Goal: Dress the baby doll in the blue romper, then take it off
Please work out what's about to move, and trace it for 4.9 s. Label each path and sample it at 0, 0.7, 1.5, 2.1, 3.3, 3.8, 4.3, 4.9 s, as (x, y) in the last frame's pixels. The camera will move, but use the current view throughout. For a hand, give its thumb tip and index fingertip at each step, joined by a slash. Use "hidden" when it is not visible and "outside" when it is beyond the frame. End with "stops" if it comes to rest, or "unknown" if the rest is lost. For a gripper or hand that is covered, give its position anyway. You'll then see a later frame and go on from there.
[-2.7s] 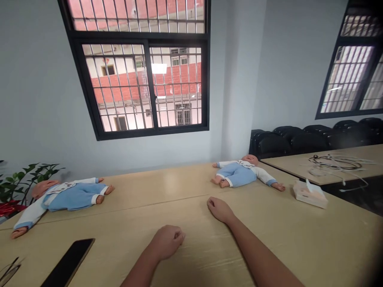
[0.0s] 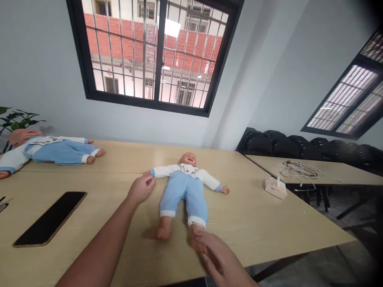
baby doll in white top: (186, 185) (190, 194) (186, 200) (186, 200) (183, 196) (186, 202) (189, 198) (189, 198)
blue romper with white bib: (184, 193) (191, 204) (193, 212) (192, 213) (181, 208) (183, 216) (185, 214) (187, 215)
left hand: (155, 178)/(150, 186) (176, 173)/(177, 171) (167, 188)/(163, 186) (165, 203)/(162, 195) (174, 174)/(174, 176) (189, 177)/(187, 174) unknown

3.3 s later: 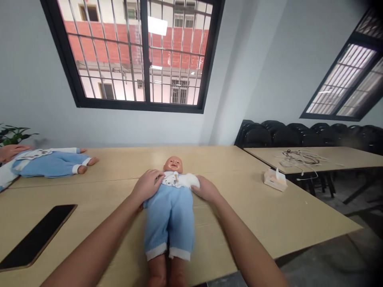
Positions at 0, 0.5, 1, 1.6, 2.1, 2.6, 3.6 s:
baby doll in white top: (171, 201) (173, 206) (170, 202) (171, 203) (170, 206) (166, 201) (158, 198)
blue romper with white bib: (171, 214) (172, 221) (168, 220) (171, 221) (165, 221) (161, 215) (165, 209)
left hand: (164, 177)/(165, 179) (183, 178)/(181, 175) unknown
right hand: (192, 187)/(192, 179) (197, 194)/(194, 181) (200, 195)/(192, 189) (194, 188)/(191, 190) (191, 187)/(187, 187) (190, 194)/(194, 199) (188, 200)/(194, 200)

